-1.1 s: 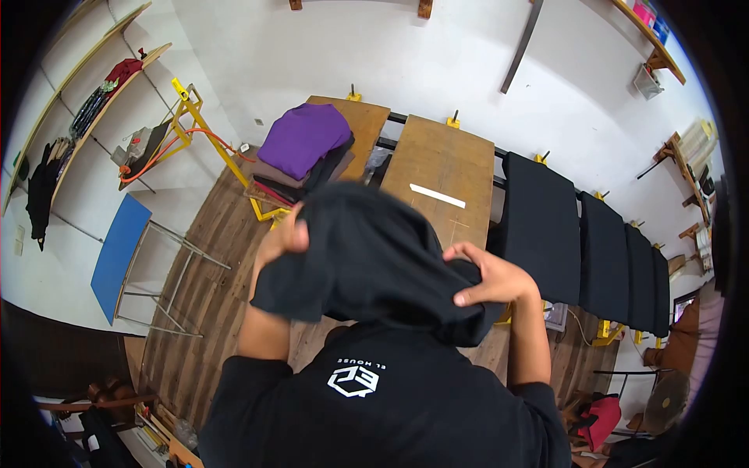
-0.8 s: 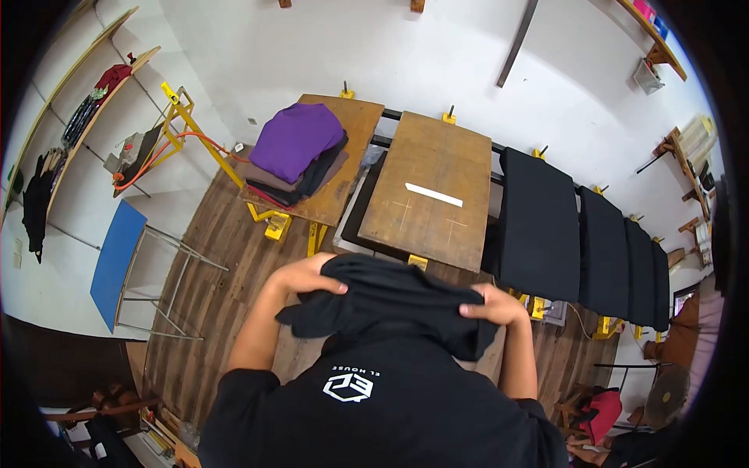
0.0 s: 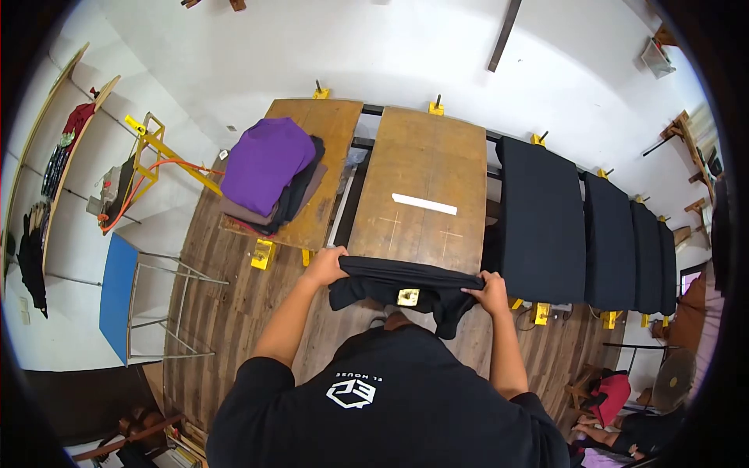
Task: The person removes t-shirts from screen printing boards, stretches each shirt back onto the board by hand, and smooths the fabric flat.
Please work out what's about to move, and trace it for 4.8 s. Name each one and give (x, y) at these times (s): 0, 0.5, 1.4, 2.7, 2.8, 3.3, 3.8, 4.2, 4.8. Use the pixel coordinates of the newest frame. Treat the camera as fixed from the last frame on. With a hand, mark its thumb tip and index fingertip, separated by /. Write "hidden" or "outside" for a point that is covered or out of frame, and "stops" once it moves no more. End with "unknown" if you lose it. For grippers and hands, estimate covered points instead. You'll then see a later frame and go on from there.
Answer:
black t-shirt: (404, 284) (414, 255) (425, 175) (417, 202) (416, 203) (417, 204) (421, 198) (428, 191) (424, 182)
left hand: (351, 274)/(346, 259) (347, 243)/(351, 226) (368, 121)/(372, 116) (345, 244)/(334, 245) (339, 241)/(329, 239) (352, 245)/(341, 233) (332, 237)/(322, 237) (379, 182)/(359, 181) (384, 114)/(377, 121)
right hand: (463, 293)/(478, 281) (482, 239)/(487, 226) (486, 133)/(496, 135) (476, 269)/(477, 275) (478, 268)/(488, 275) (483, 269)/(486, 276) (484, 269)/(493, 273) (484, 160)/(492, 164) (480, 126)/(481, 123)

